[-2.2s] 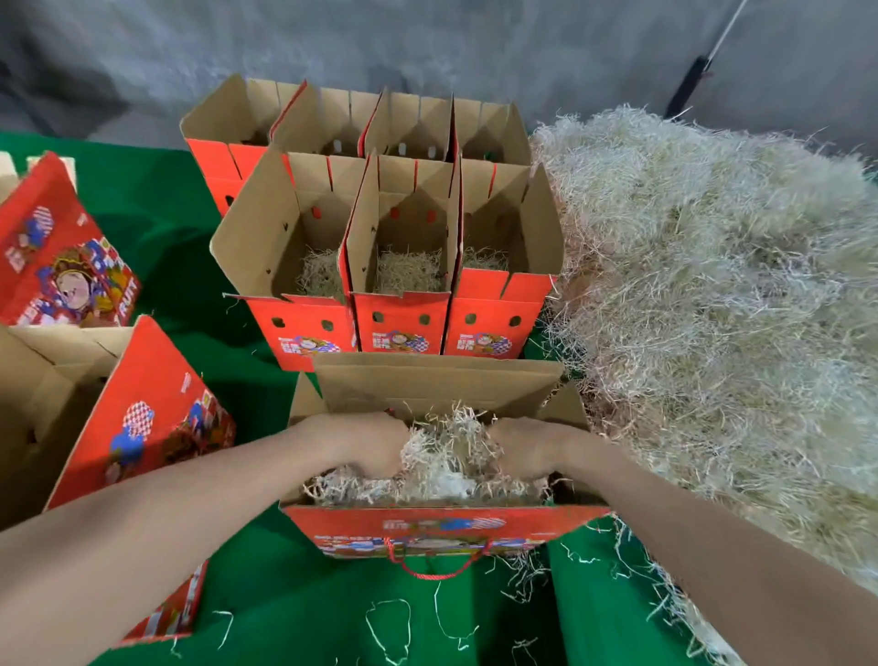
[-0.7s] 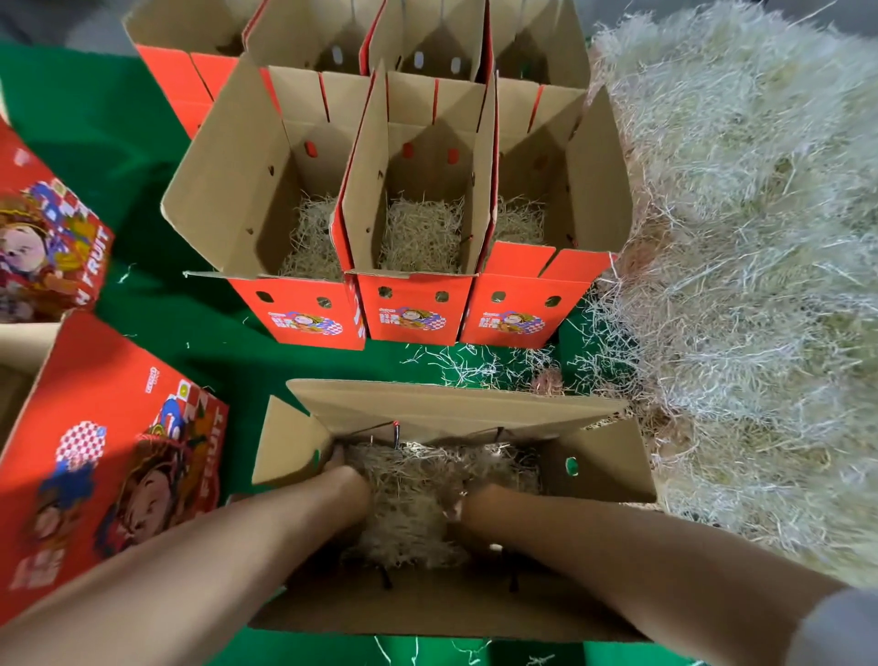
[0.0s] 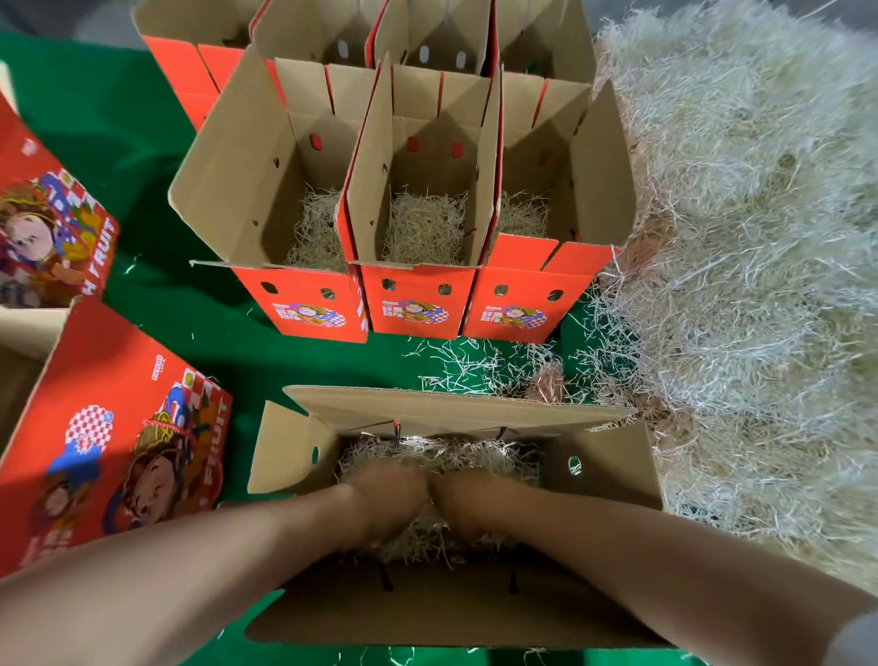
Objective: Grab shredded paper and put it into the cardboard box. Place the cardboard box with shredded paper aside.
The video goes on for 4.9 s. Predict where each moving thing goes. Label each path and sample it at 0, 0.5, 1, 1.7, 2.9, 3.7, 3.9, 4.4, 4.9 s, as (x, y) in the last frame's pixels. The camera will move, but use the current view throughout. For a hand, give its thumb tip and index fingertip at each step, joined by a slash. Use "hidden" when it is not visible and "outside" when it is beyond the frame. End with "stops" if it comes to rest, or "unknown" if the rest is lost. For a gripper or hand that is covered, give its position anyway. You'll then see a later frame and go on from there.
red cardboard fruit box: (450, 511) (450, 511) (450, 511) (450, 511) (381, 476) hidden outside (52, 105) (183, 197)
bunch of shredded paper: (432, 497) (434, 512) (441, 504) (440, 515) (374, 498) hidden outside (5, 95) (131, 179)
left hand: (392, 502)/(407, 486) (406, 483)/(404, 485) (404, 524)/(429, 508) (384, 485)/(391, 477) (337, 554)/(304, 484) unknown
right hand: (461, 523)/(429, 481) (474, 485)/(455, 480) (500, 518)/(487, 507) (507, 490)/(487, 482) (483, 439)/(478, 426) unknown

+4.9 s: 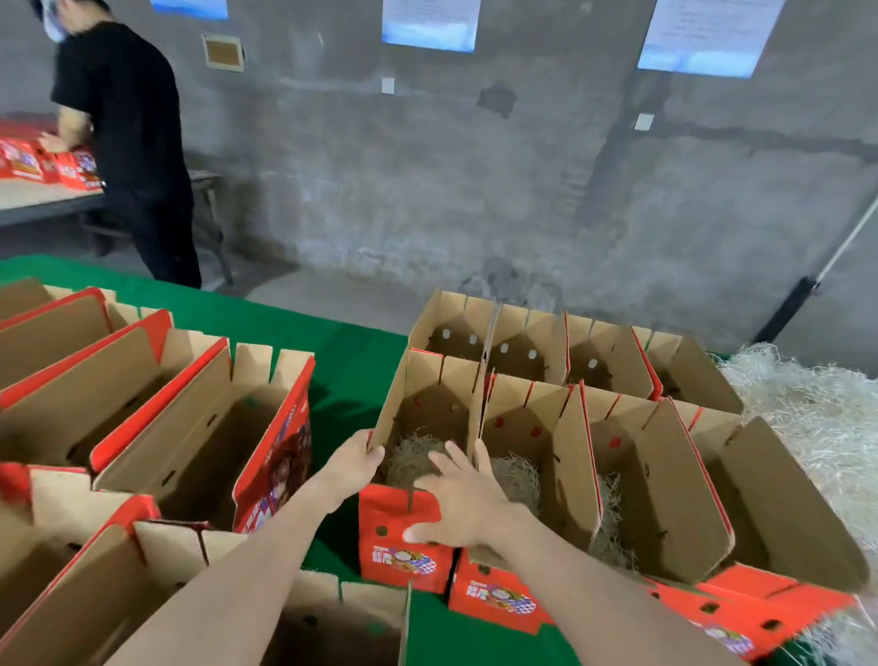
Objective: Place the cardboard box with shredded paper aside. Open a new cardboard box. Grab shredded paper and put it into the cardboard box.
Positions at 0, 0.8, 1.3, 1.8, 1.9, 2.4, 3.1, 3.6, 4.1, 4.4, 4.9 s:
red cardboard fruit box: (336, 625) (336, 625) outside outside outside outside outside stops
left hand: (380, 443)/(380, 433) (328, 481)/(332, 457) (304, 616)/(302, 557) outside outside outside outside outside outside outside outside
right hand: (402, 527)/(414, 473) (412, 473)/(414, 459) (436, 647)/(421, 609) outside/(642, 655) outside outside outside outside outside outside outside

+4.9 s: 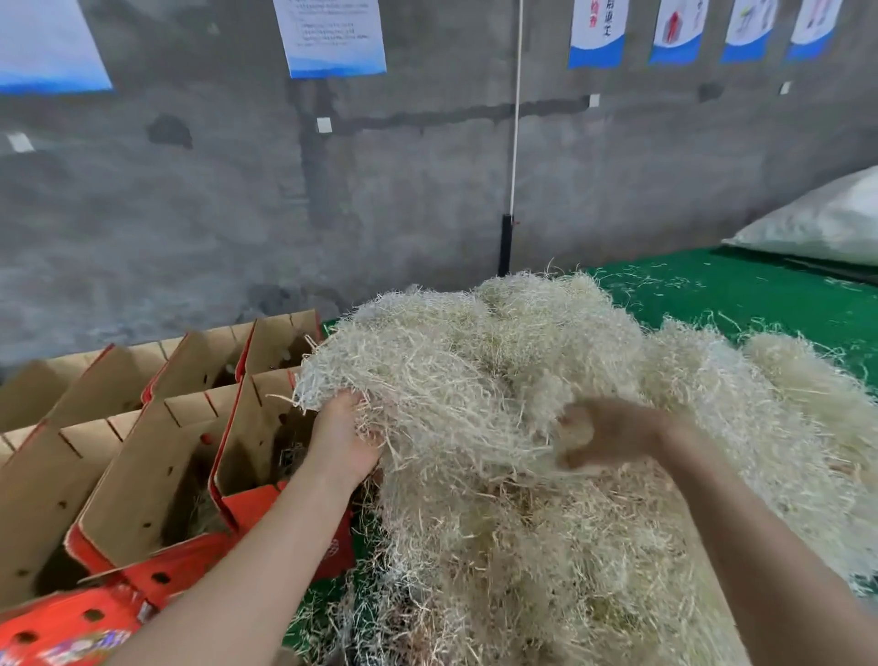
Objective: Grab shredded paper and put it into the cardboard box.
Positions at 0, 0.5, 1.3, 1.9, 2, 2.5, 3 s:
bunch of shredded paper: (412, 391) (405, 382) (381, 386) (414, 398) (413, 401) (405, 385) (375, 372)
left hand: (364, 400)/(380, 393) (334, 342)/(370, 345) (278, 358)/(332, 360) (379, 437)/(379, 446) (414, 446)/(432, 452) (368, 367)/(405, 379) (331, 331)/(368, 342)
right hand: (555, 463)/(549, 417) (540, 455)/(543, 452) (515, 475)/(505, 446) (473, 433)/(468, 405) (457, 445)/(458, 402) (499, 451)/(493, 430) (519, 470)/(502, 421)

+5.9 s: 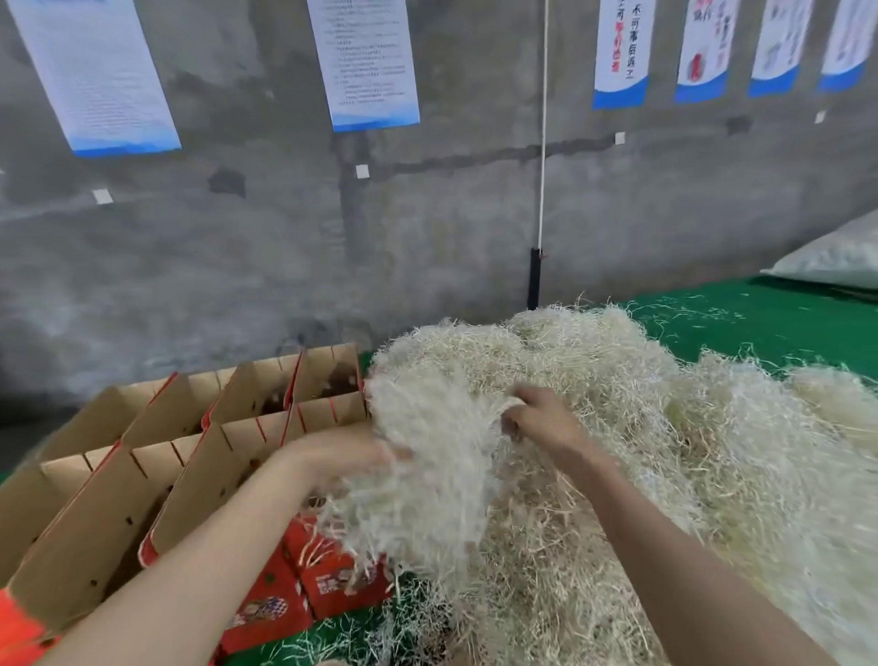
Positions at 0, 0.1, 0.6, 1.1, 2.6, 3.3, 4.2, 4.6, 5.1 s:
bunch of shredded paper: (418, 467) (437, 461) (419, 360) (353, 317) outside outside outside outside outside
left hand: (402, 454)/(410, 431) (436, 468)/(430, 467) (376, 349)/(393, 349) (362, 329)/(347, 325) outside outside outside outside outside
right hand: (506, 414)/(495, 408) (501, 406)/(495, 397) (540, 435)/(535, 446) (565, 471)/(550, 459) outside outside outside outside outside

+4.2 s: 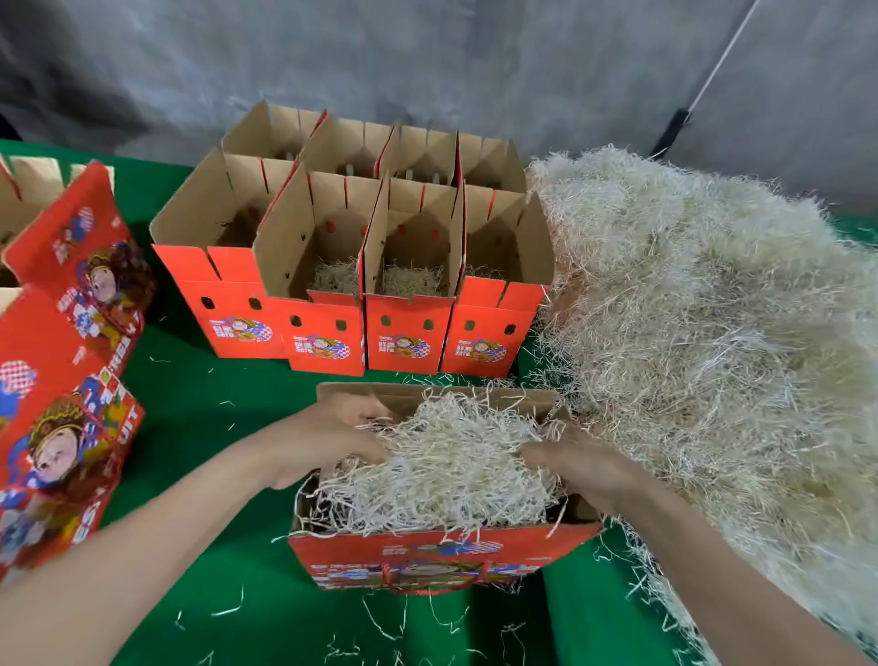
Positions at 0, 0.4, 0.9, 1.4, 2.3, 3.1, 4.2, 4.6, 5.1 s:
bunch of shredded paper: (439, 470) (448, 457) (460, 445) (461, 450) (460, 449) (436, 475) (441, 468) (437, 499) (424, 523)
left hand: (390, 450)/(401, 414) (408, 435)/(415, 413) (347, 419)/(377, 391) (454, 445)/(410, 402) (427, 498)/(428, 439) (388, 460)/(379, 411) (446, 469)/(449, 443) (425, 505)/(414, 470) (371, 500)/(362, 508)
right hand: (508, 451)/(533, 424) (484, 500)/(481, 441) (554, 421)/(559, 402) (510, 450)/(514, 437) (471, 437)/(501, 406) (524, 471)/(516, 433) (467, 477)/(483, 413) (509, 476)/(449, 457) (492, 505)/(487, 507)

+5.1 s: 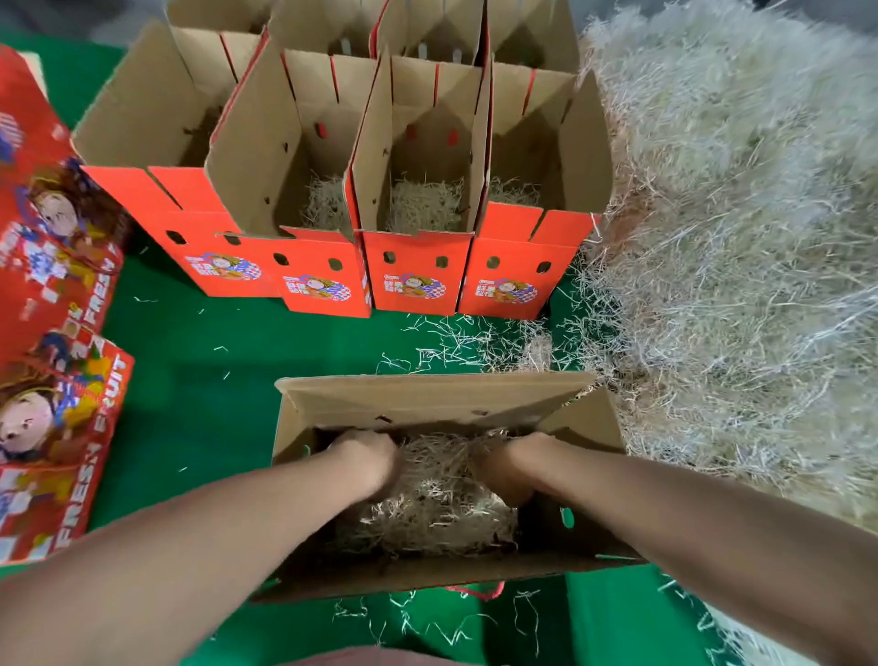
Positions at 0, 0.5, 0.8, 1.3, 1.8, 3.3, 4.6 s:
bunch of shredded paper: (432, 497) (427, 488) (418, 491) (411, 502) (424, 506) (420, 506) (429, 497)
left hand: (373, 472)/(365, 477) (360, 523)/(359, 509) (365, 515)/(383, 487) (349, 526)/(369, 485) (378, 512)/(388, 504) (336, 520)/(357, 511) (347, 525)/(359, 515)
right hand: (510, 483)/(505, 478) (506, 513)/(498, 504) (471, 500)/(470, 499) (458, 508)/(416, 496) (445, 487)/(440, 485) (492, 490)/(497, 493) (518, 523)/(512, 508)

